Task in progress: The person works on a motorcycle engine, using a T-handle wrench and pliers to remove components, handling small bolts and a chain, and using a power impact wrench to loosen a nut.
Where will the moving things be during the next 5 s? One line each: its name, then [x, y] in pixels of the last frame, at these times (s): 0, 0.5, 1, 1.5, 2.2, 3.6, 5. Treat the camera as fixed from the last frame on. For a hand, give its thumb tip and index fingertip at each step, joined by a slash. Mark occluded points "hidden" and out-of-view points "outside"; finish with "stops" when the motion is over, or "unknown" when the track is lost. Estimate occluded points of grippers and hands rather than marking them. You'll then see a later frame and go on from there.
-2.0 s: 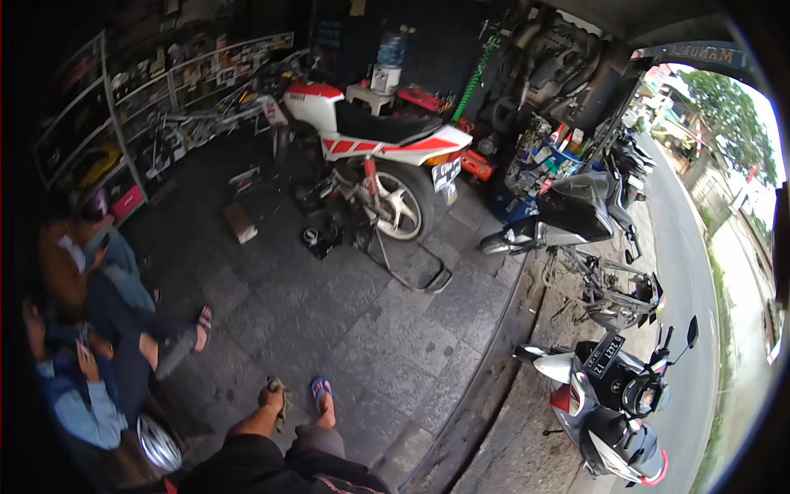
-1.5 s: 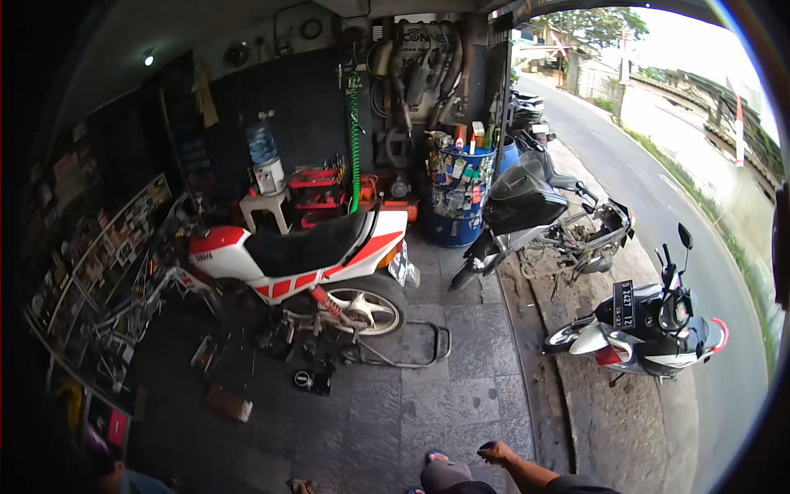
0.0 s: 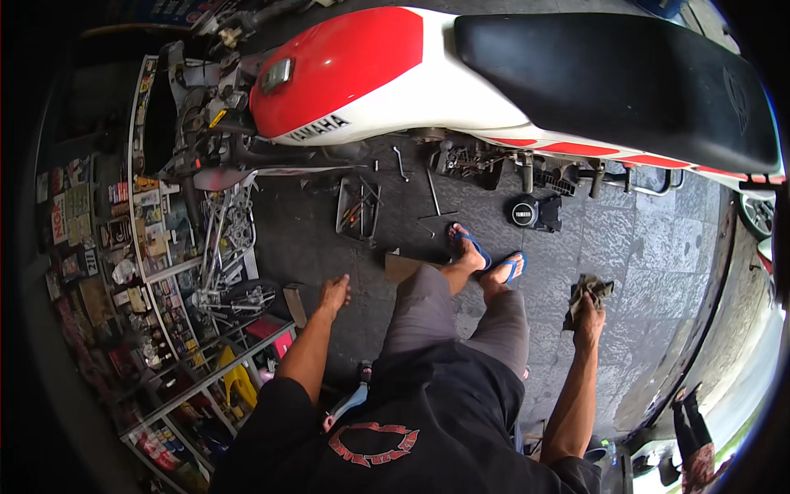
dirty olive-brown rag: [588, 296] [572, 309] [583, 327] [587, 341] [563, 355] [564, 342] [483, 252]
left hand: [347, 273]/[349, 279] [357, 306]/[359, 311] [380, 276]/[378, 292] [364, 218]/[362, 226] [403, 206]/[399, 223] [392, 198]/[392, 212] [487, 253]/[497, 252]
right hand: [587, 292]/[583, 290] [572, 308]/[574, 302] [575, 332]/[582, 325] [582, 344]/[587, 341] [561, 357]/[565, 353] [566, 339]/[570, 339] [478, 264]/[493, 258]

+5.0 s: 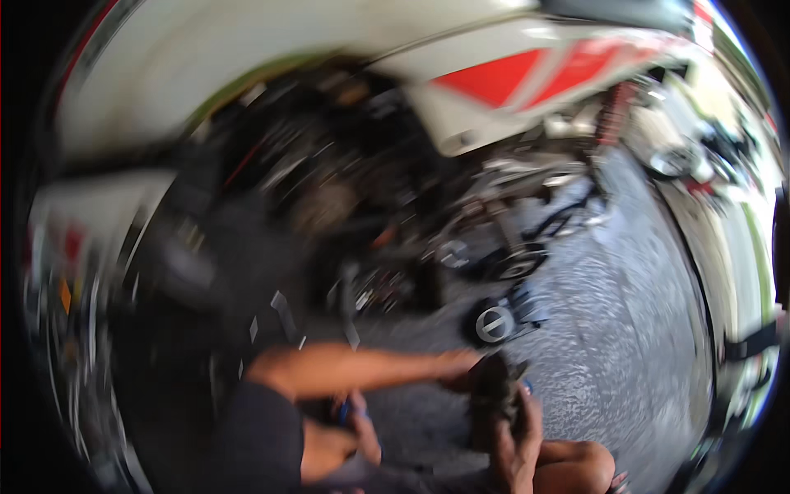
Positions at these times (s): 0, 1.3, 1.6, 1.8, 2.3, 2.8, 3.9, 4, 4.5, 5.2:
dirty olive-brown rag: [494, 393] [416, 373] [446, 365] [433, 362] [447, 378] [470, 368] [456, 359] [440, 361] [444, 368] [444, 368]
left hand: [485, 399]/[498, 389] [305, 427]/[307, 426] [320, 357]/[322, 358] [351, 336]/[351, 335] [424, 328]/[425, 319] [448, 392]/[458, 374] [364, 326]/[362, 325] [323, 372]/[324, 376] [268, 392]/[256, 386] [248, 375]/[246, 375]
right hand: [498, 417]/[518, 391] [439, 387]/[448, 362] [462, 382]/[465, 358] [443, 379]/[443, 358] [438, 354]/[446, 330] [457, 373]/[463, 365] [475, 374]/[472, 376] [466, 368]/[465, 370] [472, 365]/[471, 365] [485, 371]/[486, 369]

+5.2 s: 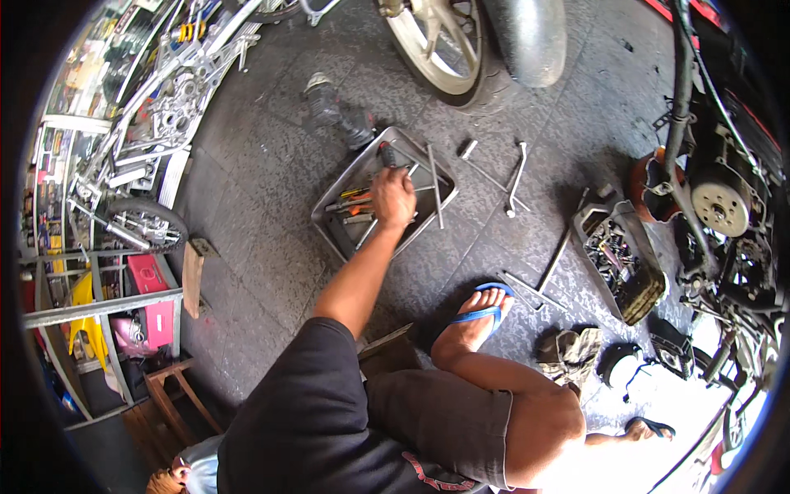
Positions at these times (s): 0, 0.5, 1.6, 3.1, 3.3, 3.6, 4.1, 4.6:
long T-handle socket wrench: [393, 194] [426, 174] [683, 447] [717, 372] [723, 339] [717, 389] [716, 420] [718, 412]
left hand: [410, 181]/[407, 178] [415, 172]/[408, 167] [679, 331]/[681, 334] [640, 392]/[644, 384] [643, 388]/[650, 379] [657, 397]/[666, 388] [687, 360]/[681, 374] [700, 362]/[692, 380]
right hand: [574, 380]/[574, 379] [553, 394]/[553, 393] [630, 430]/[630, 397] [683, 482]/[698, 444] [688, 423]/[704, 387] [659, 407]/[675, 391] [662, 402]/[667, 378] [616, 389]/[641, 374]

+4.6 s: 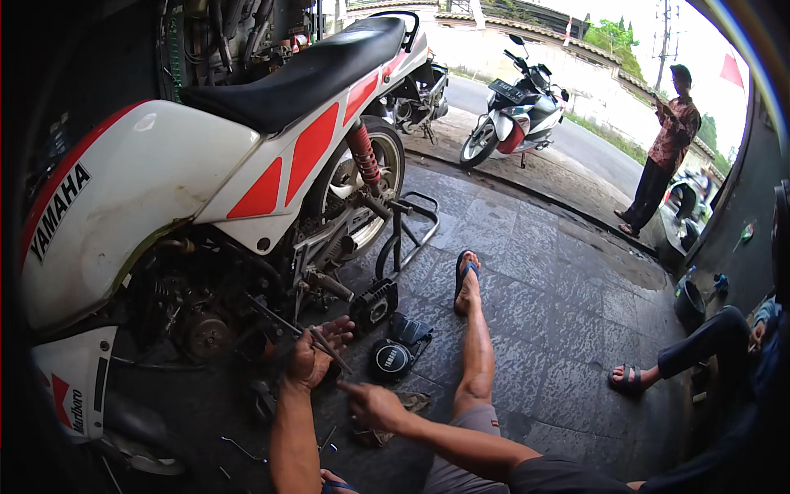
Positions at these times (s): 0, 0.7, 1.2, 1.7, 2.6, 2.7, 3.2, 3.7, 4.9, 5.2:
long T-handle socket wrench: [296, 331] [315, 324] [302, 322] [291, 322] [311, 312] [311, 311] [316, 307] hidden [322, 302] [315, 337]
left hand: [318, 327]/[343, 321] [334, 319]/[361, 321] [324, 312]/[333, 325] [308, 307]/[320, 325] [306, 293]/[318, 306] [302, 295]/[315, 308] [299, 277]/[312, 297] [265, 274]/[275, 282] [297, 285]/[301, 287] [303, 314]/[305, 317]
right hand: [353, 400]/[339, 380] [365, 375]/[357, 359] [395, 413]/[394, 412] [391, 410]/[387, 411] [351, 387]/[340, 369] [340, 386]/[332, 369] [311, 330]/[314, 324] [335, 341]/[336, 331] [371, 360]/[373, 351] [395, 368]/[396, 366]

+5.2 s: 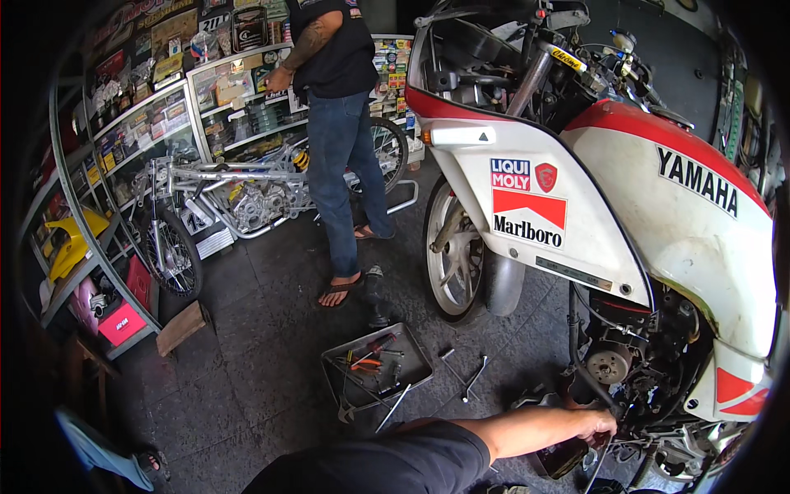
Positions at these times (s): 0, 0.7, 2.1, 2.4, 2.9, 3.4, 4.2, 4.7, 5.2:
long T-handle socket wrench: [601, 457] [583, 467] [593, 445] [599, 437] [599, 436] [605, 436] [620, 426] [623, 436] [624, 426]
left hand: [614, 434]/[612, 436] [592, 446]/[589, 450] [618, 405]/[612, 421] [623, 396]/[618, 411] [627, 397]/[617, 410] [547, 493]/[552, 482] [583, 481]/[575, 482] [593, 478]/[585, 482] [595, 474]/[587, 478]
right hand: outside outside [572, 480]/[564, 472] [581, 469]/[573, 462] [590, 466]/[583, 458] [598, 482]/[582, 478] [626, 479]/[617, 470] outside/[553, 485] outside/[574, 490]

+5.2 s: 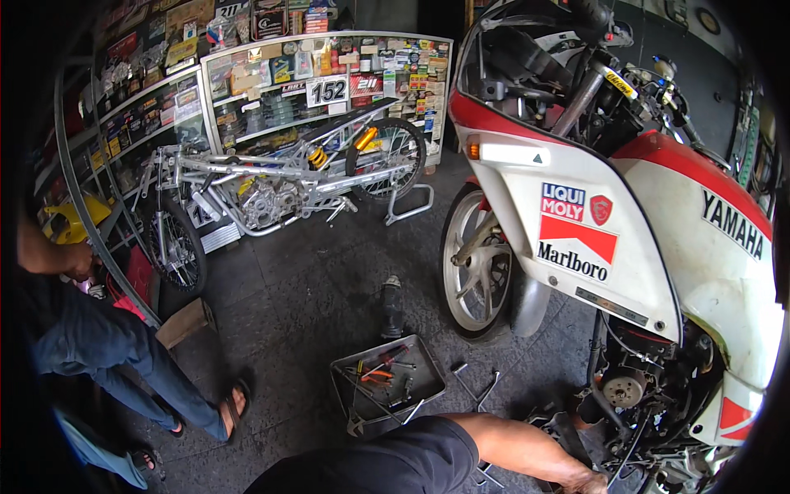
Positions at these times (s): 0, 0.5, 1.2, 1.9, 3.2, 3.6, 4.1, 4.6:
long T-handle socket wrench: [631, 451] [630, 450] [631, 445] [640, 435] hidden [637, 445] [631, 445] [628, 471]
left hand: outside [603, 493]/outside [615, 486]/[609, 489] [630, 449]/[623, 455] [643, 408]/[640, 418] [649, 411]/[647, 421] [655, 414]/[652, 425] [649, 417]/[644, 431]
right hand: outside outside outside [607, 490]/[596, 493] [600, 483]/[595, 484] [598, 491]/[595, 491] [603, 489]/[595, 493] outside

